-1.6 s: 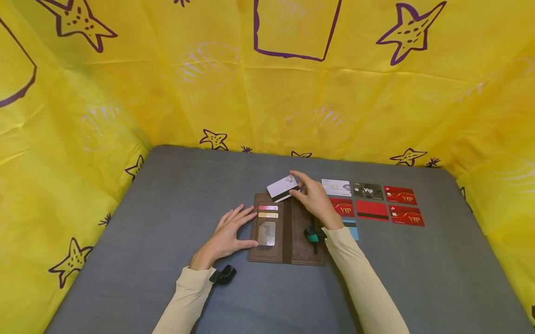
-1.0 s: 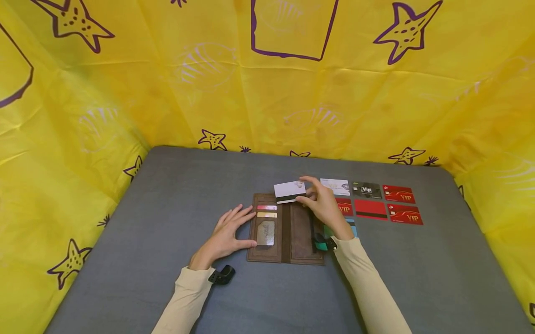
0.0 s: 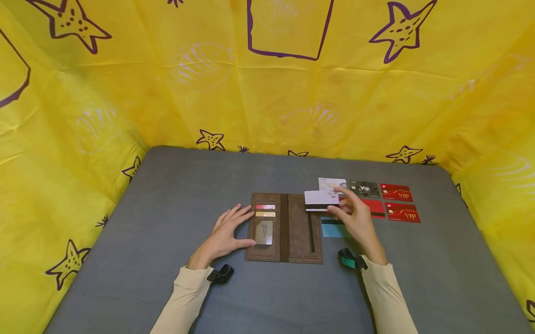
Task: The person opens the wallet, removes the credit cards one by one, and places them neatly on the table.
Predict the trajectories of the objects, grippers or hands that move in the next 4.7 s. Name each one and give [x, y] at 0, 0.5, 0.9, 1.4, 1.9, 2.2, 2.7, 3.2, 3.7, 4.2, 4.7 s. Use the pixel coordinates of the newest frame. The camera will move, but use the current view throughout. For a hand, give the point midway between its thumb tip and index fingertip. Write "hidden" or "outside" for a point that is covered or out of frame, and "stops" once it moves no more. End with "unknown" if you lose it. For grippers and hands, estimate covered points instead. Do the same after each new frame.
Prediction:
white card with black stripe: [322, 201] [343, 208] [356, 216] [369, 223] [375, 227] [375, 229] stops
right hand: [329, 199] [353, 207] [367, 214] [380, 220] [384, 224] [384, 227] [383, 231] [383, 233] [377, 227] [366, 219] [334, 217]

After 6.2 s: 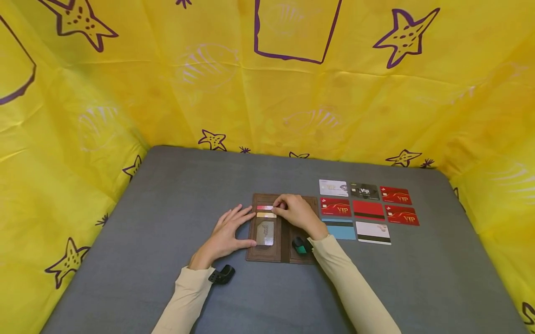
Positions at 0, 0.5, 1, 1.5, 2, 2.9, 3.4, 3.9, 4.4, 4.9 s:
white card with red gradient circle: [267, 208] [267, 207] [266, 207] [268, 205] [268, 204] [271, 194] [278, 195] [288, 198] [293, 207] [306, 210]
right hand: [269, 211] [270, 209] [271, 208] [272, 201] [271, 203] [277, 182] [287, 191] [294, 194] [301, 205] [314, 210]

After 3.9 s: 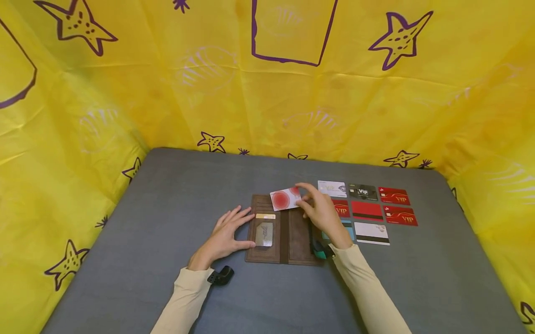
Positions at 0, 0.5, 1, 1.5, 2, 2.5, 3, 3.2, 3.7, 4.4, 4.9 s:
white card with red gradient circle: [286, 199] [291, 208] [304, 211] [327, 215] [364, 219] [390, 225] [411, 234] [410, 236] [410, 237] [406, 238] [406, 239]
right hand: [293, 195] [299, 206] [312, 211] [337, 215] [379, 214] [409, 223] [430, 236] [429, 238] [429, 238] [421, 237] [423, 237]

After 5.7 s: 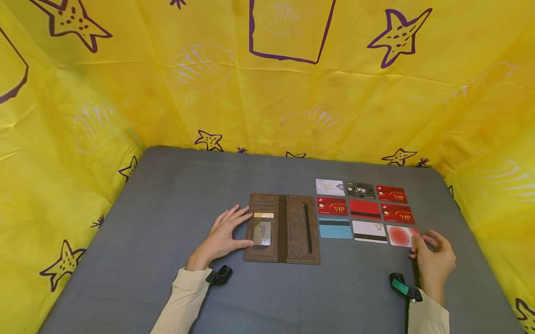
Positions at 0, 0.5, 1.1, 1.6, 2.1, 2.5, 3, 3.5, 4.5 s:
right hand: [422, 234] [423, 232] [404, 221] [364, 218] [332, 218] [318, 219] [290, 221] [268, 222] [266, 217]

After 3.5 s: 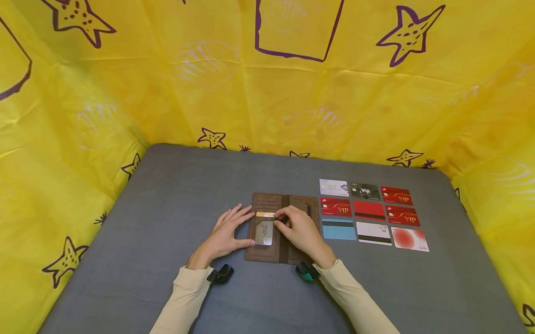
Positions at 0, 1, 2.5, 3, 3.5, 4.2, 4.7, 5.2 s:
gold card: [265, 227] [265, 227] [265, 219] [266, 218] [266, 216] [267, 204] [271, 198] [283, 202]
right hand: [272, 222] [269, 217] [270, 208] [268, 212] [268, 209] [270, 198] [274, 190] [284, 196]

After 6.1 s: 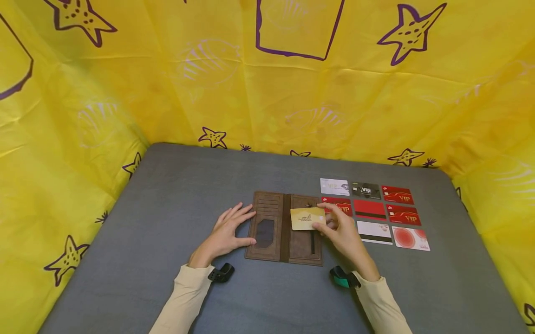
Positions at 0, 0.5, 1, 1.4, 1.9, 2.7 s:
gold card: [308, 219] [328, 234] [341, 247] [342, 252] [343, 254] hidden
right hand: [312, 218] [334, 233] [347, 246] [348, 250] [348, 253] unknown

